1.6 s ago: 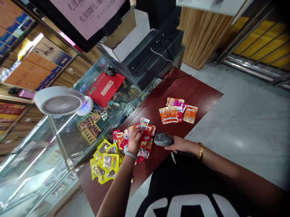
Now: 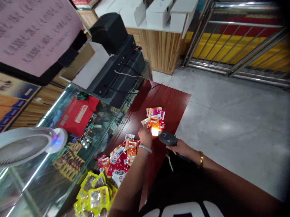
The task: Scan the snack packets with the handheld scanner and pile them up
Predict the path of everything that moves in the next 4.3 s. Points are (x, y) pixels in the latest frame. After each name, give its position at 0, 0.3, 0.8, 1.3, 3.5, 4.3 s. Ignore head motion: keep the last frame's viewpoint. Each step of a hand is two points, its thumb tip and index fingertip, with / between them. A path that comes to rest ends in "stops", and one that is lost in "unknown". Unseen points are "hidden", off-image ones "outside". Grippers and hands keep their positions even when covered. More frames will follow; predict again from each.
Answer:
handheld barcode scanner: (168, 139) (152, 154) (161, 145) (159, 138) (160, 141) (161, 140)
orange snack packet: (146, 122) (146, 122) (149, 125) (148, 131) hidden hidden
orange snack packet: (155, 128) (130, 154) hidden hidden hidden hidden
red and white snack packet: (161, 124) (161, 124) (161, 124) (161, 124) (161, 124) (145, 134)
left hand: (151, 127)/(150, 125) (125, 152)/(123, 151) (148, 125)/(141, 121) (145, 133)/(142, 128) (147, 135)/(141, 131) (142, 136)/(136, 132)
right hand: (166, 147)/(169, 148) (154, 165)/(151, 156) (161, 153)/(159, 148) (157, 146)/(158, 143) (159, 149)/(158, 145) (159, 148)/(160, 147)

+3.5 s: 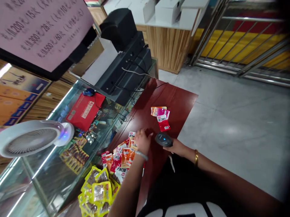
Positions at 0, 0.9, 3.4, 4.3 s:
handheld barcode scanner: (164, 140) (165, 140) (164, 133) (142, 171)
orange snack packet: (155, 111) (155, 111) (153, 125) hidden
red and white snack packet: (164, 123) (149, 133) (123, 135) (123, 135)
left hand: (151, 134)/(145, 129) (146, 135)/(140, 131) (152, 129)/(147, 123) (122, 181)/(118, 177)
right hand: (163, 149)/(162, 144) (163, 148)/(164, 146) (162, 141)/(163, 139) (142, 184)/(143, 174)

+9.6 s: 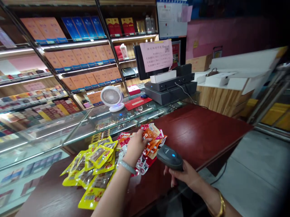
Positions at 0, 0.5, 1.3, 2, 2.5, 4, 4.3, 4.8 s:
handheld barcode scanner: (170, 158) (192, 146) (183, 150) (180, 150) (182, 150) (180, 148) (181, 151) (181, 151)
magenta snack packet: (154, 137) (154, 137) (146, 129) (162, 124) (176, 127) stops
orange snack packet: (151, 131) (173, 135) (185, 128) stops
orange snack packet: hidden hidden (154, 139) hidden hidden (165, 138) (196, 145) (196, 145)
left hand: (148, 138)/(144, 136) (170, 138)/(167, 134) (146, 133)/(143, 129) (157, 126)/(157, 126) (165, 129)/(162, 121) (163, 131)/(164, 131) (163, 128)/(163, 124) (161, 141)/(156, 138)
right hand: (168, 171)/(168, 172) (187, 154)/(191, 160) (178, 159)/(183, 162) (175, 160)/(178, 160) (177, 159)/(181, 160) (175, 157)/(179, 162) (177, 159)/(180, 163) (177, 159)/(179, 161)

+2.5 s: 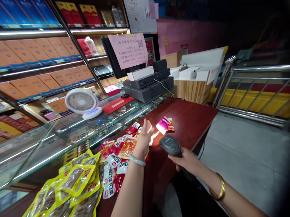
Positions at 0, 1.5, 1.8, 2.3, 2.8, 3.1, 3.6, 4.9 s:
handheld barcode scanner: (171, 146) (169, 145) (170, 146) (170, 147) (171, 146) (178, 145) (180, 146) (175, 149)
orange snack packet: hidden (153, 137) (182, 136) stops
orange snack packet: hidden hidden hidden (150, 142) (155, 139) (161, 141) (163, 139) (166, 132)
left hand: (152, 128)/(147, 120) (150, 131)/(151, 131) (150, 128)/(149, 123) (150, 141)/(144, 139) (156, 143)/(148, 139) (164, 146)/(156, 141) (161, 143)/(156, 138) (153, 132)/(149, 131)
right hand: (168, 156)/(171, 155) (166, 155)/(170, 158) (167, 157)/(171, 159) (167, 156)/(170, 157) (168, 156)/(170, 156) (175, 154)/(177, 157) (177, 154)/(182, 160) (173, 160)/(174, 159)

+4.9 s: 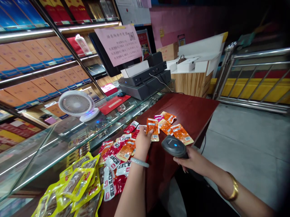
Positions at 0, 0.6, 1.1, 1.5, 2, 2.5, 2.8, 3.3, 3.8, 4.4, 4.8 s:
handheld barcode scanner: (174, 147) (176, 145) (176, 145) (170, 142) (173, 136) (173, 138) (171, 140) (162, 146) (159, 146) (166, 139) (170, 137)
orange snack packet: (153, 128) (154, 129) (153, 129) (152, 122) (166, 120) stops
orange snack packet: hidden hidden hidden hidden hidden hidden hidden (132, 146) (137, 147) (154, 123) (172, 109)
left hand: (151, 130)/(148, 130) (153, 130)/(153, 125) (150, 133)/(146, 126) (147, 123)/(149, 123) (152, 126)/(154, 123) (149, 136)/(146, 136) (141, 143)/(133, 136) (132, 151)/(122, 148) (134, 141)/(134, 141) (149, 123)/(151, 123) (141, 131)/(135, 132)
right hand: (173, 158)/(174, 157) (174, 157)/(175, 156) (174, 156)/(173, 152) (169, 154)/(170, 151) (171, 146)/(175, 147) (172, 148)/(175, 148) (171, 150)/(174, 149) (162, 158)/(163, 153) (160, 158)/(160, 153) (166, 149)/(169, 148) (170, 146)/(174, 147)

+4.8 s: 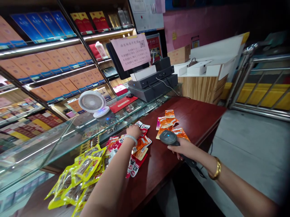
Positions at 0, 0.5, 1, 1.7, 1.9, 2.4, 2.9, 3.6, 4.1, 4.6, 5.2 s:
handheld barcode scanner: (169, 139) (162, 136) (167, 133) (165, 135) (161, 134) (169, 132) (178, 127) (170, 139) (149, 156) (147, 153) (161, 150)
red and white snack packet: (138, 125) (151, 125) (163, 122) stops
red and white snack packet: (145, 128) hidden hidden (144, 120) (152, 121) (158, 120) (164, 120) (166, 120) stops
red and white snack packet: hidden hidden hidden hidden hidden hidden hidden hidden (132, 141) (137, 135) (159, 120)
left hand: (144, 130)/(138, 131) (147, 123)/(147, 124) (146, 121)/(146, 121) (142, 119)/(141, 122) (149, 118)/(149, 123) unknown
right hand: (168, 147)/(172, 148) (161, 145)/(165, 145) (165, 142)/(169, 141) (163, 144)/(167, 143) (160, 143)/(164, 142) (168, 140)/(171, 140) (176, 132)/(179, 137) (169, 150)/(172, 149) (149, 170)/(151, 165) (147, 168)/(148, 162) (159, 162)/(162, 158)

